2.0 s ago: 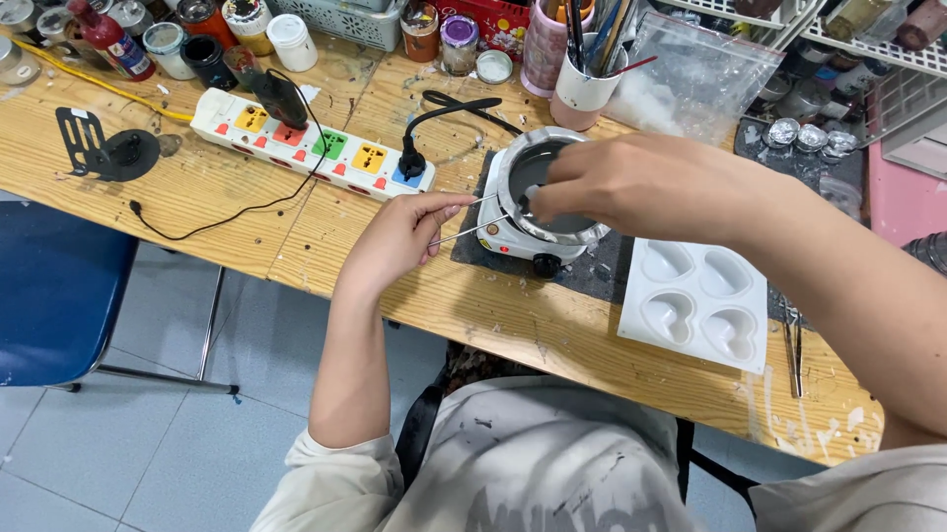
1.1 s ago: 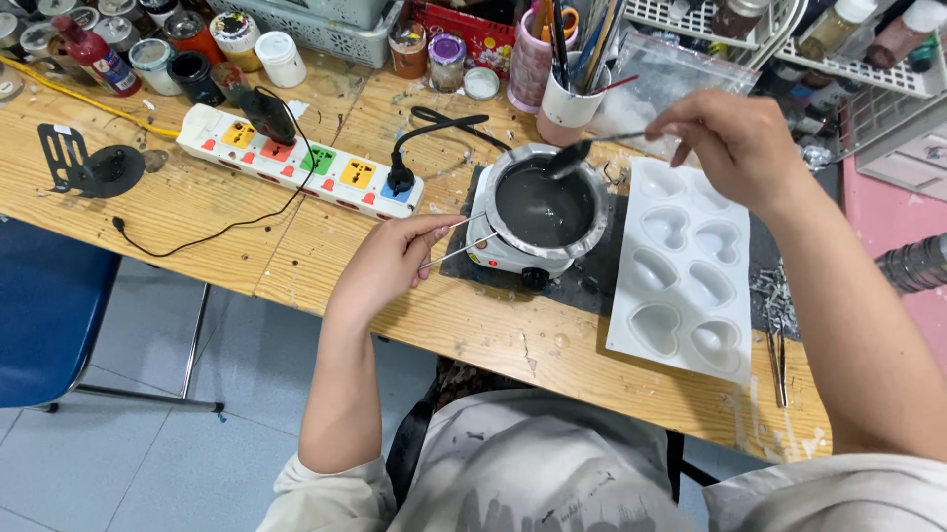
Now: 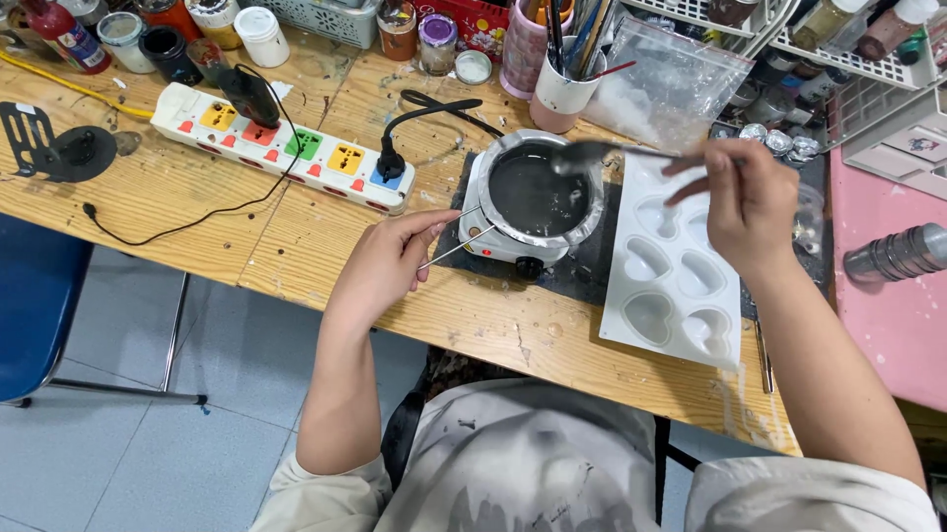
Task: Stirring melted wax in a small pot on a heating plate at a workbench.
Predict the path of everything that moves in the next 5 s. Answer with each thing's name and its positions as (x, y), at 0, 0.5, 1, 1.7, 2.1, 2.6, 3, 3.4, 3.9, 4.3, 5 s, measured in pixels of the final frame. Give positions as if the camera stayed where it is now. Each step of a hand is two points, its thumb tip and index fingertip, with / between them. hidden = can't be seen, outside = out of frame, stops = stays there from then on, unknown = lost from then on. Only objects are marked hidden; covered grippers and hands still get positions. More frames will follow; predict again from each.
metal spoon: (629, 149) (633, 192) (580, 147) (485, 200) (505, 232) (547, 237) (591, 177) (578, 159) (589, 202) (588, 164) (581, 174)
left hand: (438, 232)/(459, 216) (440, 231)/(458, 217) (441, 236)/(456, 222) (442, 236)/(459, 221) (441, 237)/(456, 223) (439, 237)/(456, 223) (449, 246)/(462, 227) (476, 272)/(494, 282) (508, 271)/(548, 301) (513, 269)/(540, 306) (514, 272)/(536, 309)
right hand: (708, 152)/(697, 154) (714, 194)/(707, 197) (619, 146)/(621, 139) (536, 240)/(500, 230) (570, 284)/(520, 270) (614, 283)/(572, 277) (622, 169)/(620, 165) (629, 138)/(615, 147) (615, 187)/(614, 193) (637, 160)/(629, 159) (631, 169)/(617, 170)

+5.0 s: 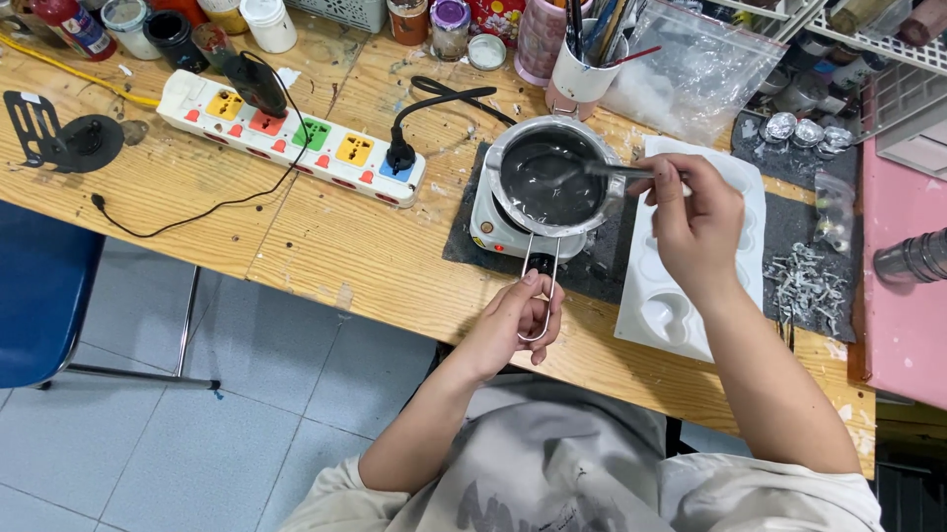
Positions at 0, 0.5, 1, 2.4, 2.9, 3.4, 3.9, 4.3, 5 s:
metal spoon: (604, 170) (606, 193) (616, 180) (607, 190) (588, 224) (626, 183) (606, 231) (607, 230) (615, 230)
small metal melting pot with wire handle: (553, 176) (558, 176) (557, 177) (554, 186) (557, 185) (559, 189) stops
left hand: (531, 270)/(553, 309) (531, 271)/(551, 313) (527, 272)/(547, 315) (514, 280)/(533, 325) (515, 280)/(533, 326) (516, 281)/(532, 329) (518, 285)/(533, 333) stops
right hand: (659, 165)/(643, 165) (646, 180)/(630, 182) (683, 178)/(666, 180) (630, 210)/(625, 199) (648, 233)/(631, 229) (660, 208)/(656, 201) (651, 228)/(634, 230) (673, 240)/(656, 238) (648, 222)/(631, 228)

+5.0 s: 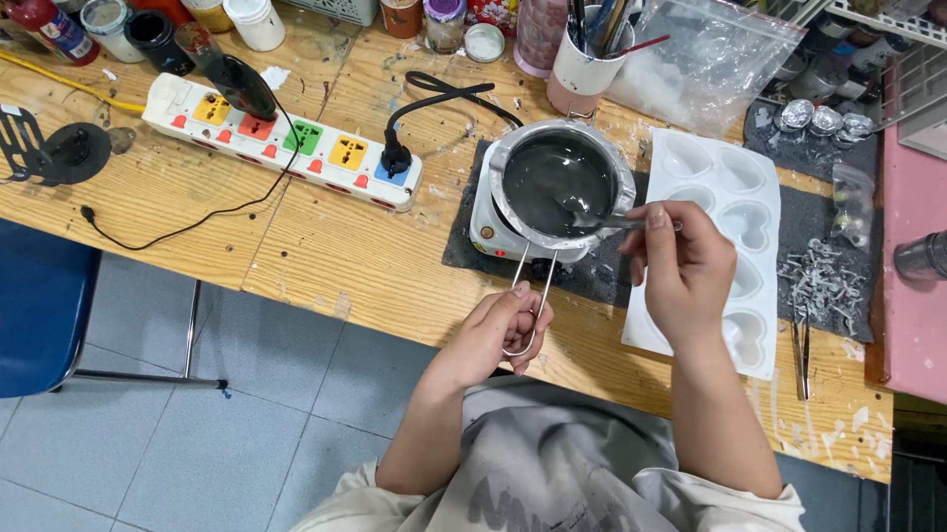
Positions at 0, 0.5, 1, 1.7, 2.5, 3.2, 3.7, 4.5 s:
metal spoon: (614, 223) (600, 216) (597, 237) (602, 238) outside (805, 226) (614, 205) (626, 187)
right hand: (648, 214)/(631, 220) (683, 219)/(656, 222) (666, 263)/(651, 261) (673, 266)/(654, 261) outside (915, 290)/(879, 286) (638, 208)/(625, 201) (659, 206)/(656, 195)

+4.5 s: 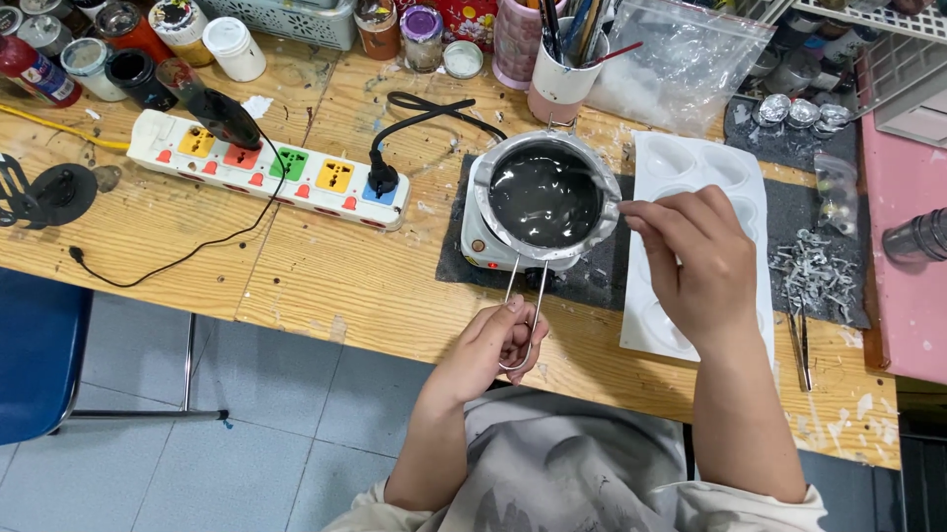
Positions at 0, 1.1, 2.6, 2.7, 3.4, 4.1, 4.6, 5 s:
metal spoon: (605, 195) (613, 196) (585, 221) (592, 216) (602, 242) (629, 187) (589, 221) (622, 184)
right hand: (638, 212)/(634, 202) (645, 221)/(639, 213) (655, 221)/(632, 220) (668, 217)/(645, 217) (647, 239)/(630, 242) (701, 198)/(685, 197) (659, 215)/(633, 215) (696, 196)/(678, 192)

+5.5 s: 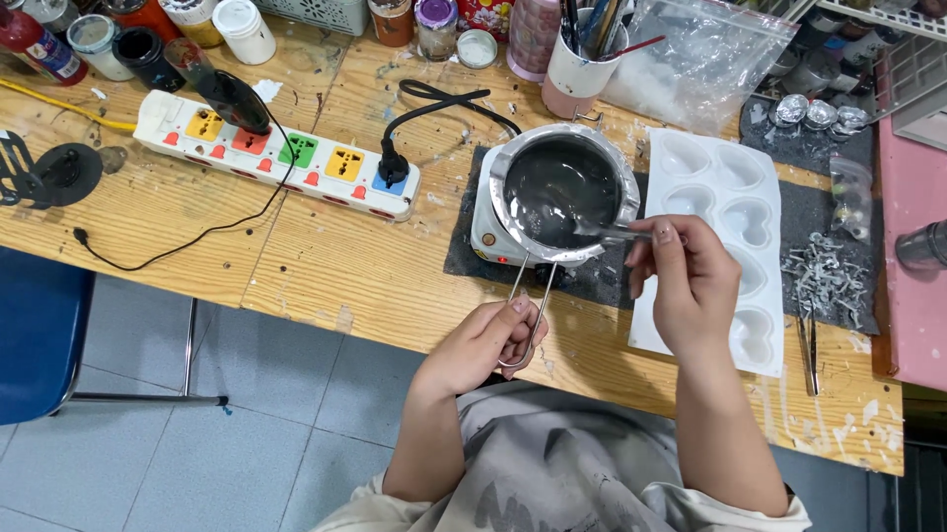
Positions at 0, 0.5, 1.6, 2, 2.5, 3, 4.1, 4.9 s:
metal spoon: (604, 233) (639, 194) (623, 226) (620, 206) (599, 228) (631, 182) (624, 178) (639, 176)
right hand: (653, 229)/(632, 232) (731, 205)/(700, 206) (701, 215)/(679, 220) (647, 230)/(642, 222) (679, 230)/(651, 232) (681, 205)/(676, 198) (668, 201)/(661, 194) (730, 170)/(704, 176)

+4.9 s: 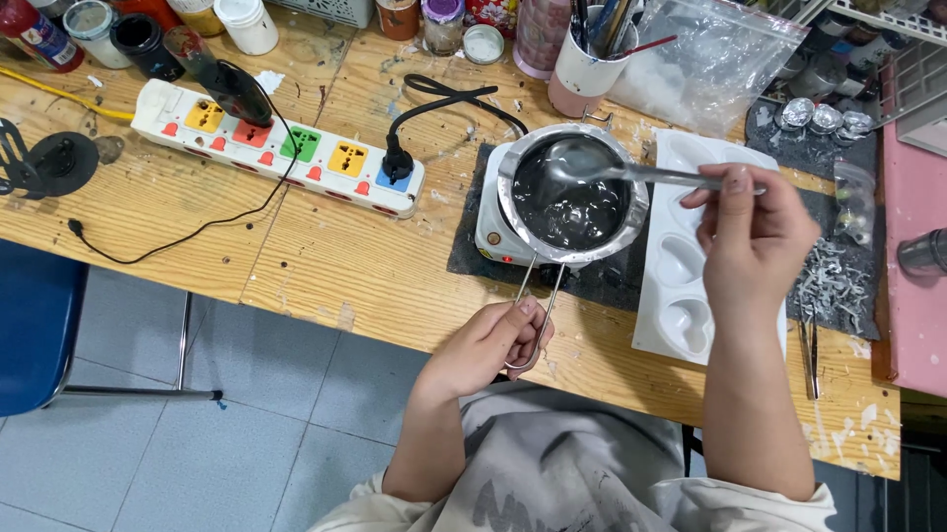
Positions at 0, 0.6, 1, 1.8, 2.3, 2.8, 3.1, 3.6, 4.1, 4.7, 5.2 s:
metal spoon: (645, 174) (639, 217) (611, 219) (627, 164) (640, 174) (639, 141) (635, 206) (620, 174) (643, 157) (612, 217) (656, 179)
left hand: (531, 299)/(542, 345) (534, 296)/(549, 344) (536, 295)/(553, 344) (528, 290)/(550, 342) (522, 289)/(545, 338) (519, 287)/(541, 338) (514, 287)/(535, 336) (504, 289)/(541, 324) (510, 293)/(552, 317) stops
right hand: (737, 171)/(711, 177) (674, 209)/(666, 215) (692, 208)/(665, 217) (677, 184)/(664, 169) (703, 193)/(688, 178) (697, 146)/(690, 138) (695, 199)/(698, 210) (661, 159)/(652, 165) (744, 132)/(716, 144) (675, 200)/(652, 212) (755, 180)/(720, 186)

